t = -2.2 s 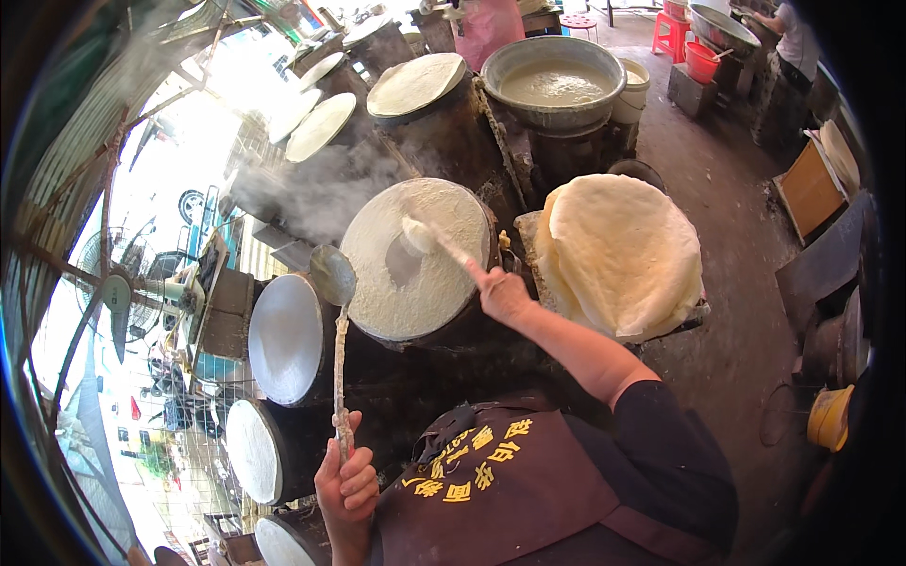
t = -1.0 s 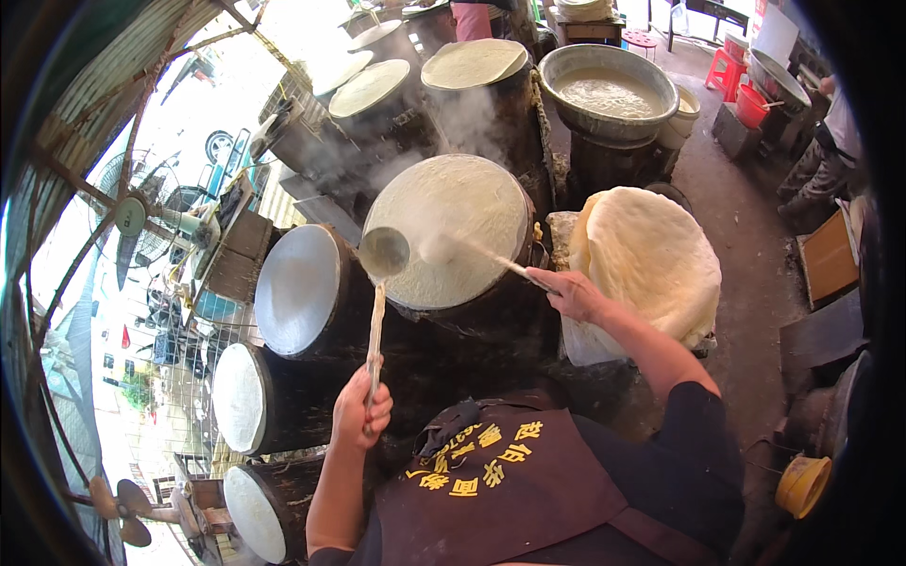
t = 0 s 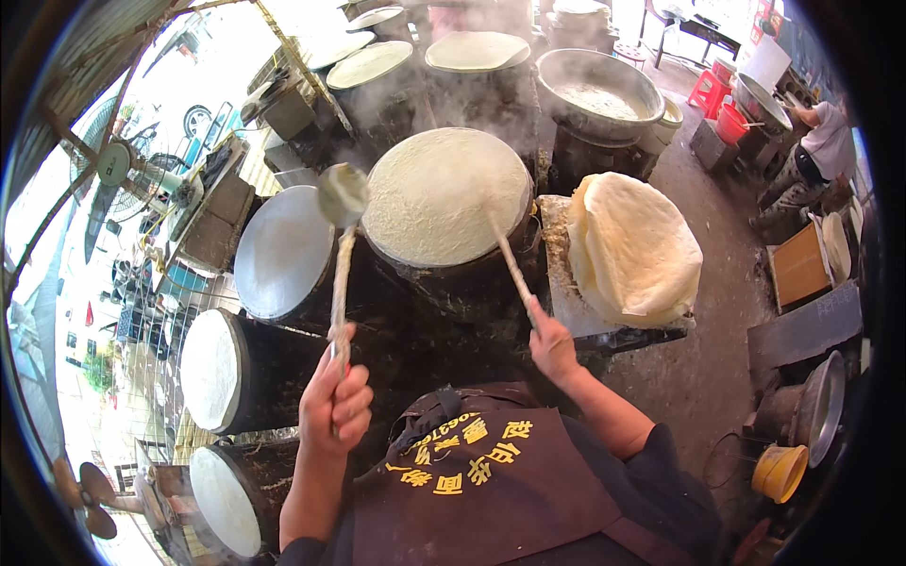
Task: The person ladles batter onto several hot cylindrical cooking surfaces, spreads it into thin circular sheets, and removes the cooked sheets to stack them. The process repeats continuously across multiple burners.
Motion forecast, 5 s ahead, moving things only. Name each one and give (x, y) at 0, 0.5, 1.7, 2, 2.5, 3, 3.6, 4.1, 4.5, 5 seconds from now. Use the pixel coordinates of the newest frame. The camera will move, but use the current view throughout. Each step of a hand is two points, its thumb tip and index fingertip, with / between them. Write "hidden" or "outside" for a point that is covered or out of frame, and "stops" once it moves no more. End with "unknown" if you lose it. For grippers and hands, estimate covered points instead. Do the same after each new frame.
long-handled metal ladle: (343, 269) (319, 397) (270, 512) (257, 514) (258, 524) (289, 473) (380, 385) (394, 432) (370, 505) outside
batter-coated wooden spreading stick: (514, 269) (428, 289) (322, 562) (310, 558) outside (341, 536) (424, 478) (446, 521) outside outside
thin round cooked sheet: (210, 369) (210, 369) (207, 374) (188, 365) (251, 406) (445, 332) (648, 248) (592, 236) stops
left hand: (333, 361)/(348, 330) (328, 456)/(329, 435) (307, 550)/(306, 534) (299, 550)/(307, 541) outside/(313, 560) (307, 546)/(338, 559) (373, 490)/(422, 498) (413, 524)/(437, 503) (424, 540)/(409, 516) outside
right hand: (535, 332)/(534, 299) (492, 340)/(473, 315) (229, 408)/(222, 410) (180, 383)/(180, 384) (251, 390)/(232, 392) (490, 288)/(471, 278) (688, 269)/(694, 262) (701, 247)/(711, 230) (469, 499)/(418, 516) outside

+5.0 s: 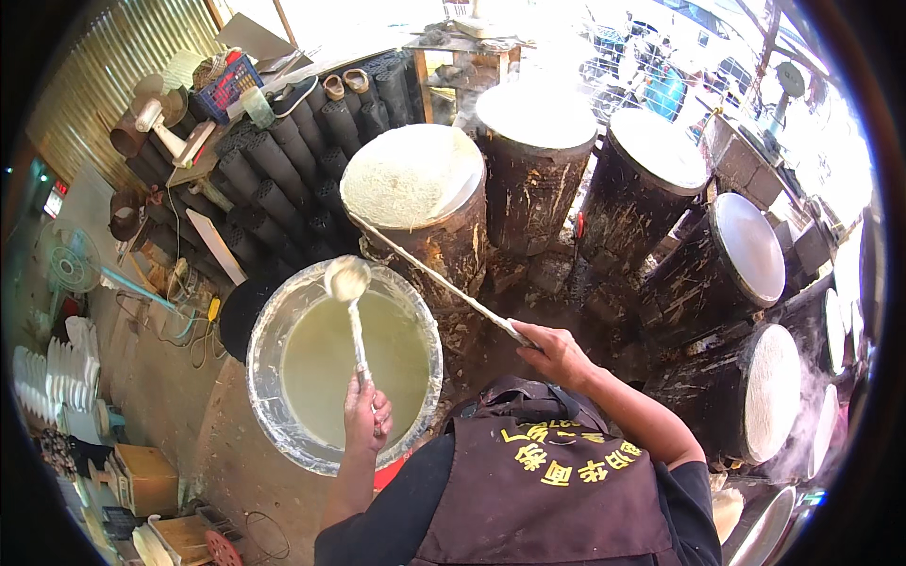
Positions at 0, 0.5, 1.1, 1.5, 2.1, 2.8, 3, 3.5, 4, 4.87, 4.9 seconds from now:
long-handled metal ladle: (355, 325) (377, 380) (406, 392) (409, 382) (340, 368) (575, 168) (641, 149) (683, 150) (650, 65) (589, 51) (589, 50)
batter-coated wooden spreading stick: (446, 284) (446, 296) (473, 338) (477, 370) (435, 353) (624, 210) (673, 196) (704, 186) (696, 199) (686, 155) (678, 156)
left hand: (370, 383)/(360, 366) (388, 442)/(375, 419) (414, 432)/(407, 416) (415, 454)/(422, 432) (361, 454)/(348, 425) (538, 208)/(545, 196) (614, 164)/(620, 164) (668, 166)/(668, 158) (631, 86)/(627, 80) (574, 84)/(578, 89) (575, 84)/(579, 88)
right hand: (521, 352)/(513, 319) (507, 355)/(500, 335) (530, 379)/(517, 354) (550, 394)/(531, 373) (549, 388)/(515, 369) (645, 285)/(652, 257) (683, 270)/(690, 245) (701, 234)/(706, 215) (687, 222)/(697, 212) (678, 186)/(682, 174) (672, 183)/(676, 172)

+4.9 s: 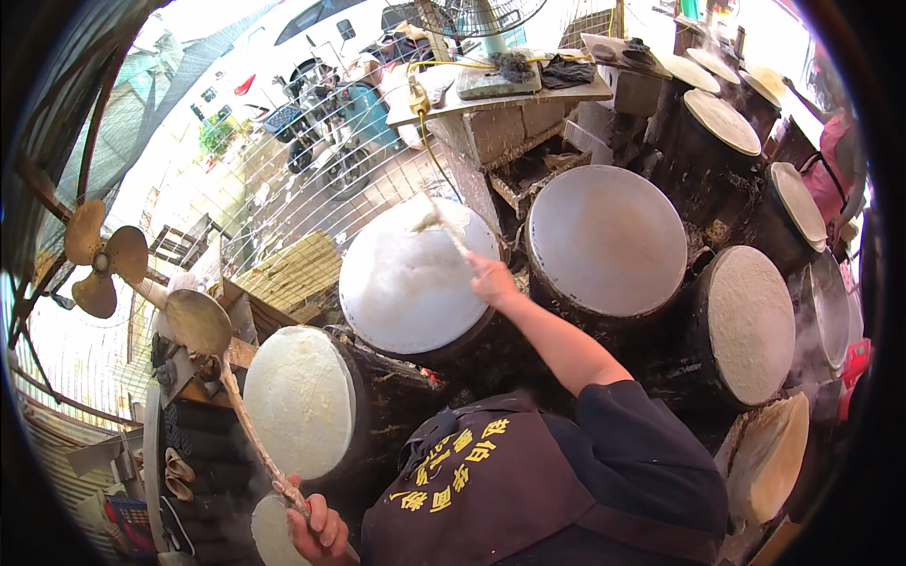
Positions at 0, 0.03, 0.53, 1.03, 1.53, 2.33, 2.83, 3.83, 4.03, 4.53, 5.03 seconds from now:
long-handled metal ladle: (236, 400) (235, 397) (235, 400) (260, 393) (271, 403) (279, 397) (280, 405) (312, 393) (307, 395) (275, 425) (297, 410)
batter-coated wooden spreading stick: (450, 231) (444, 243) (416, 262) (397, 257) (439, 222) (403, 257) (386, 255) (449, 293) (479, 270) (426, 340) (435, 349)
left hand: (291, 512)/(293, 477) (291, 512)/(293, 475) (288, 515)/(291, 484) (319, 520)/(328, 492) (352, 527)/(349, 486) (357, 517)/(361, 478) (355, 528)/(361, 489) (371, 521)/(390, 484) (356, 523)/(377, 489) (312, 543)/(328, 507) (313, 530)/(336, 495)
right hand: (478, 280)/(469, 256) (470, 285)/(460, 261) (450, 296)/(434, 273) (458, 281)/(434, 266) (472, 241)/(450, 227) (454, 243)/(430, 246) (444, 240)/(426, 243) (523, 238)/(506, 249) (562, 269)/(540, 260) (483, 386)/(472, 365) (492, 389)/(480, 368)

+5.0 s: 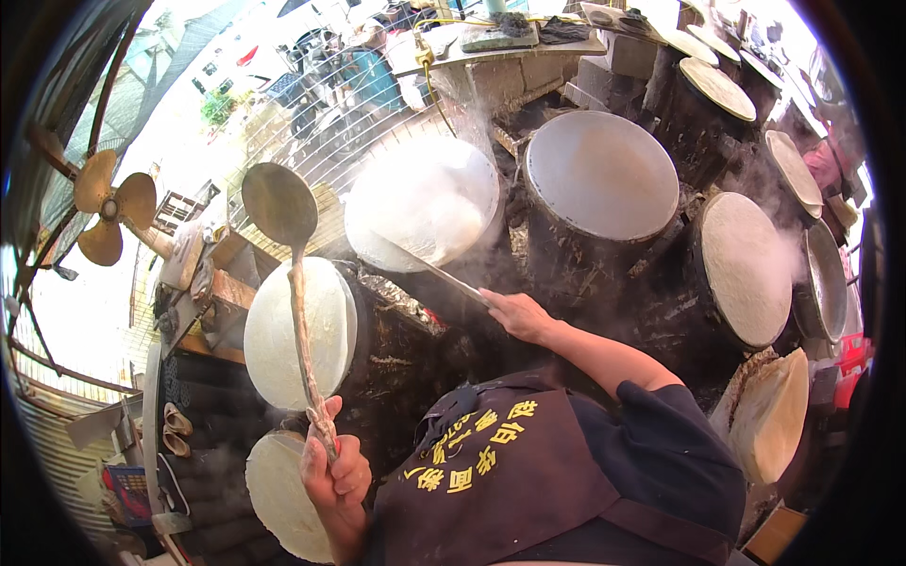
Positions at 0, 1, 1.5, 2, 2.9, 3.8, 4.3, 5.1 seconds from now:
long-handled metal ladle: (299, 301) (387, 244) (364, 235) (375, 233) (372, 267) (389, 236) (360, 236) (556, 179)
batter-coated wooden spreading stick: (436, 270) (500, 211) (501, 197) (483, 180) (423, 200) (479, 243) (479, 232) (597, 232)
left hand: (304, 438)/(331, 400) (389, 347)/(420, 315) (356, 361)/(383, 333) (361, 340)/(389, 314) (365, 375)/(393, 345) (413, 272)/(407, 267) (346, 321)/(369, 293) (524, 237)/(531, 219)
right hand: (492, 312)/(480, 290) (549, 243)/(535, 223) (522, 238)/(518, 209) (504, 224)/(496, 198) (463, 231)/(441, 215) (505, 282)/(497, 256) (509, 277)/(499, 250) (624, 325)/(631, 287)

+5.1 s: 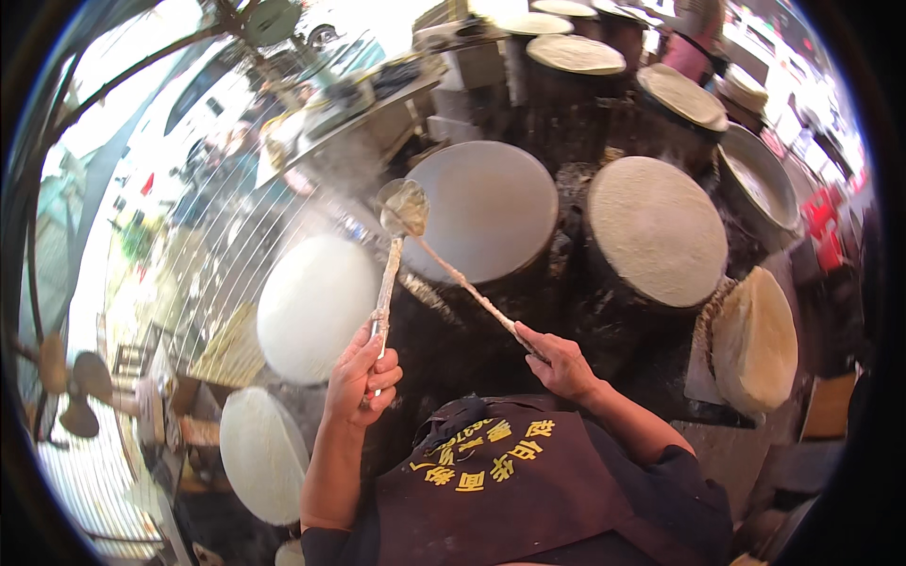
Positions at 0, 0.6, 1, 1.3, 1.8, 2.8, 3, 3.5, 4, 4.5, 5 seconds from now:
long-handled metal ladle: (391, 269) (484, 180) (402, 146) (342, 197) (261, 258) (276, 266) (283, 270) (293, 286) (289, 297) (293, 299) (311, 309)
batter-coated wooden spreading stick: (467, 286) (546, 226) (546, 214) (523, 198) (517, 176) (443, 190) (478, 167) (463, 189) (446, 228) (473, 221) (475, 219)
left hand: (378, 339)/(382, 316) (452, 233)/(455, 201) (389, 233)/(395, 216) (314, 308)/(336, 282) (273, 374)/(289, 345) (275, 390)/(295, 370) (285, 393)/(310, 397) (312, 415)/(332, 392) (317, 426)/(332, 391) (318, 430)/(338, 395) (341, 440)/(364, 404)
right hand: (531, 360)/(520, 325) (570, 306)/(572, 274) (549, 289)/(554, 259) (534, 260)/(538, 230) (527, 234)/(525, 207) (484, 230)/(468, 211) (503, 203)/(487, 182) (495, 211)/(476, 194) (514, 229)/(489, 225) (541, 200)/(521, 202) (553, 192)/(534, 194)

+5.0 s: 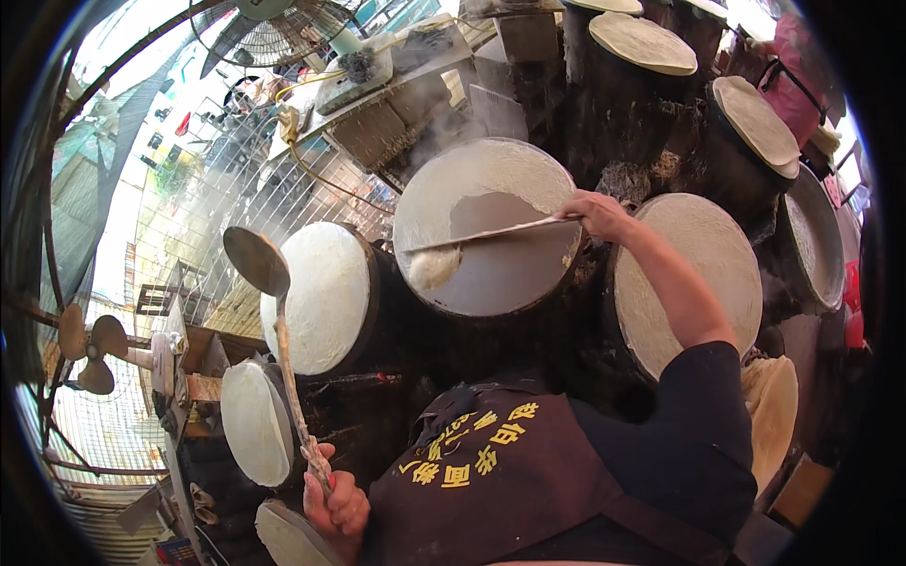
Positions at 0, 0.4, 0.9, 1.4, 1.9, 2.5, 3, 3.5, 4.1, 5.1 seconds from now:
long-handled metal ladle: (283, 347) (301, 333) (278, 337) (312, 349) (340, 335) (375, 301) (387, 298) (390, 299) (398, 318) (378, 335)
batter-coated wooden spreading stick: (488, 233) (558, 273) (434, 286) (513, 302) (545, 248) (529, 255) (557, 254) (545, 247) (539, 264) (490, 259)
left hand: (299, 472)/(323, 443) (297, 457)/(325, 435) (266, 452)/(290, 420) (273, 442)/(308, 415) (296, 446)/(332, 415) (318, 437)/(354, 404) (326, 427)/(364, 397) (328, 422)/(367, 396) (337, 424)/(377, 405) (335, 428)/(370, 408)
right hand: (584, 219)/(562, 216) (648, 288)/(625, 275) (460, 351)/(465, 322) (518, 351)/(526, 323) (563, 315)/(567, 286) (560, 318)/(561, 288) (558, 292)/(569, 260) (549, 306)/(553, 271) (542, 336)/(548, 303) (527, 298)/(507, 271)

